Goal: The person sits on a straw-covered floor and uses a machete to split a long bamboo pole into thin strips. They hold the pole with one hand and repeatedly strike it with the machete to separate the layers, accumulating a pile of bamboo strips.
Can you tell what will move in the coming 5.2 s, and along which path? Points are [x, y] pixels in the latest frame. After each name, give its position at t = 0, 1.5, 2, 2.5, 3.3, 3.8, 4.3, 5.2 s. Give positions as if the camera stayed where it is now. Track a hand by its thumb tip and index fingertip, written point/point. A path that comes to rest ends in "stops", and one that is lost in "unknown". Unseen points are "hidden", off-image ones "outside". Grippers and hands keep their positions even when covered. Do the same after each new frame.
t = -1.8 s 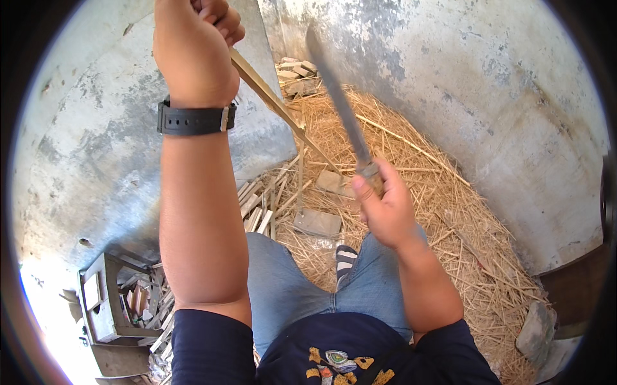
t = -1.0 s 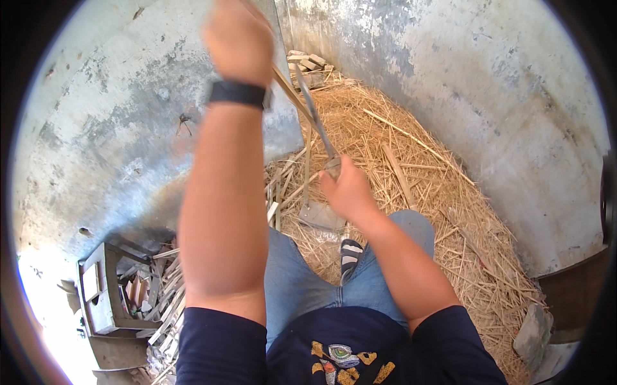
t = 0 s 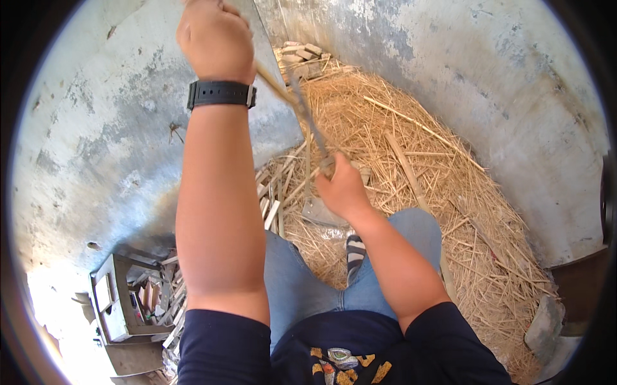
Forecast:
machete with wooden handle: [313, 127] [341, 79] [314, 84] [310, 99] [297, 127] [337, 83] [317, 122] [324, 141]
long bamboo strip: [291, 101] [276, 110] [276, 110] [285, 111] [290, 118] [284, 117] [286, 114] [299, 111]
left hand: outside/[221, 7] [154, 31]/[188, 42] [159, 37]/[189, 48] [161, 40]/[194, 52] [158, 60]/[184, 70] [155, 61]/[185, 69] [164, 59]/[186, 72] [179, 44]/[205, 58]
right hand: [321, 172]/[329, 161] [319, 139]/[331, 134] [316, 149]/[324, 139] [316, 156]/[324, 148] [310, 171]/[317, 160] [333, 131]/[339, 131] [324, 165]/[330, 160] [322, 162]/[330, 154]

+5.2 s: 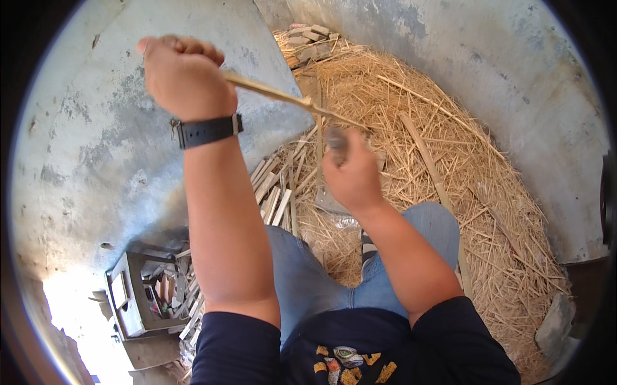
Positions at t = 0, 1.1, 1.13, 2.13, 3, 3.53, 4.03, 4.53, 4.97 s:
machete with wooden handle: [333, 130] [321, 130] [293, 117] [304, 118] [329, 102] [316, 104] [306, 114] [304, 122] [320, 78]
long bamboo strip: [297, 100] [297, 110] [301, 110] [290, 120] [329, 91] [311, 103] [299, 109] [295, 119] [294, 112]
left hand: [150, 43]/[181, 53] [139, 75]/[168, 80] [140, 77]/[169, 82] [141, 95]/[172, 98] outside/[220, 27] [178, 21]/[204, 58] [162, 51]/[182, 78] [147, 62]/[184, 85] [151, 61]/[182, 89]
right hand: [332, 153]/[340, 143] [325, 167]/[331, 151] [327, 170]/[333, 156] [331, 171]/[336, 152] [341, 160]/[346, 150] [334, 164]/[339, 153] [330, 168]/[336, 155] [329, 166]/[336, 153] [322, 148]/[329, 134]

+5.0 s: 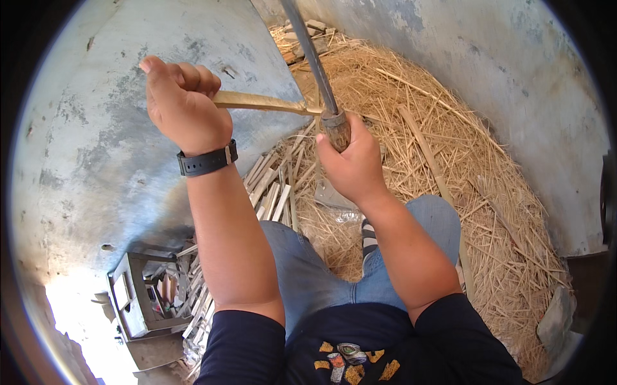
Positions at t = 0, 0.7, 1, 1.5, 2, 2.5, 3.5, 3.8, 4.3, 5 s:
machete with wooden handle: [318, 72] [318, 82] [306, 110] [301, 114] [303, 118] [281, 108] [281, 117] [301, 115] [340, 126] [331, 130]
long bamboo strip: [293, 107] [300, 106] [298, 105] [294, 106] [295, 110] [303, 107] [299, 113] [297, 108] [312, 105] [304, 109]
left hand: [146, 59]/[178, 87] [157, 55]/[188, 80] [146, 68]/[179, 87] [148, 72]/[179, 87] [148, 80]/[183, 95] [147, 87]/[183, 98] [147, 107]/[180, 110] [148, 92]/[181, 99] [155, 85]/[194, 89] [145, 97]/[182, 104]
right hand: [322, 143]/[328, 129] [325, 157]/[333, 145] [327, 163]/[335, 154] [330, 167]/[336, 155] [330, 165]/[337, 150] [320, 165]/[328, 150] [313, 174]/[321, 162] [324, 167]/[331, 156] [343, 167]/[350, 160] [330, 171]/[336, 163]

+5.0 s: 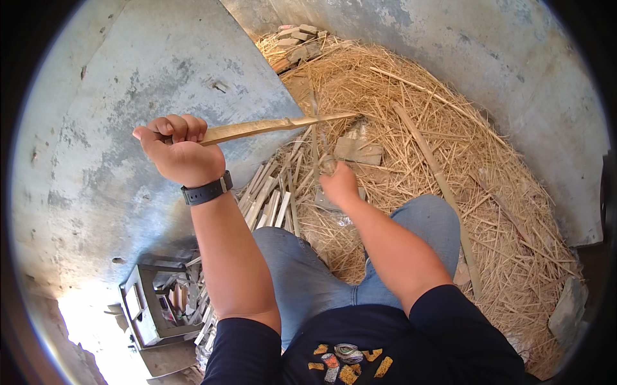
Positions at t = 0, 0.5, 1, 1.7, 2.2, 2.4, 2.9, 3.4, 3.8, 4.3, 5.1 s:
machete with wooden handle: [321, 137] [275, 129] [272, 126] [207, 124] [212, 124] [275, 134] [292, 145] [310, 149] [244, 155] [265, 138] [317, 163]
long bamboo strip: [280, 124] hidden hidden [227, 125] [223, 135] [221, 136] [210, 138] stops
right hand: [323, 177]/[330, 169] [296, 189]/[301, 178] [295, 189]/[300, 178] [254, 180]/[262, 162] [260, 180]/[266, 165] [294, 183]/[299, 175] [310, 191]/[316, 181] [313, 191]/[321, 180] [288, 197]/[293, 182] [286, 190]/[291, 177] [309, 191]/[314, 181]

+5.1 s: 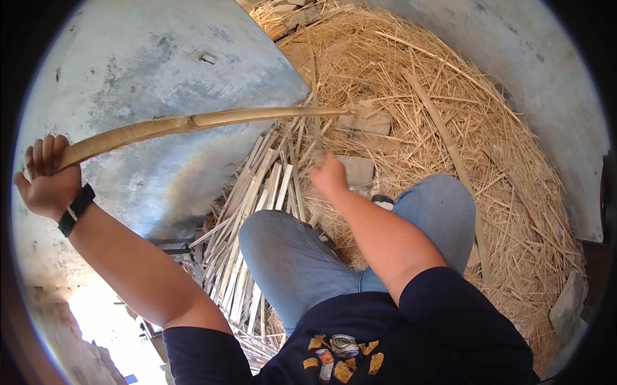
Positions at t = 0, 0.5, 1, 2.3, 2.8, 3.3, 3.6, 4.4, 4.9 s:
machete with wooden handle: [317, 135] [303, 129] [314, 129] [305, 129] [313, 108] [258, 128] [276, 132] [246, 138] [224, 135]
long bamboo strip: [190, 122] [196, 125] [196, 134] hidden [185, 127] [184, 134] [183, 130] [173, 142] [170, 140]
right hand: [309, 165]/[315, 154] [304, 163]/[306, 151] [313, 160]/[317, 148] [311, 164]/[320, 154] [321, 144]/[329, 146] [275, 163]/[282, 161] [278, 172]/[287, 172] [256, 183]/[264, 178] [239, 183]/[249, 179]

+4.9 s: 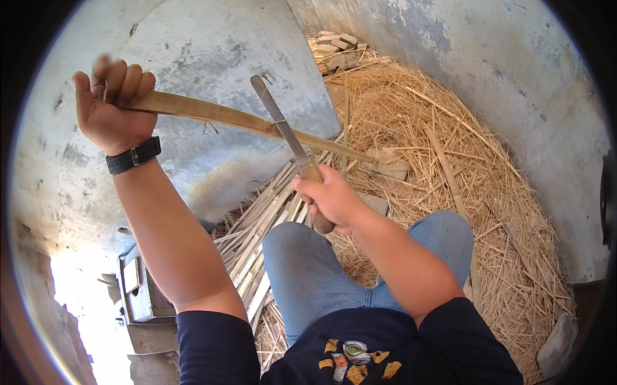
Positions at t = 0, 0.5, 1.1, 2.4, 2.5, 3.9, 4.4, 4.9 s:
machete with wooden handle: [292, 142] [308, 145] [306, 148] [295, 137] [345, 166] [347, 162] [321, 149] [322, 155]
long bamboo strip: [266, 127] [266, 128] [264, 127] [258, 122] [251, 123] [238, 130] [236, 124] [235, 118]
left hand: [78, 76]/[102, 72] [80, 74]/[106, 73] [84, 73]/[107, 69] [92, 67]/[113, 63] [91, 73]/[109, 74] [83, 92]/[87, 102] unknown
right hand: [296, 184]/[302, 184] [301, 181]/[308, 181] [306, 185]/[312, 186] [313, 183]/[318, 173] [331, 189]/[336, 182] [342, 193]/[348, 186] [323, 183]/[329, 176] [324, 185]/[332, 175]

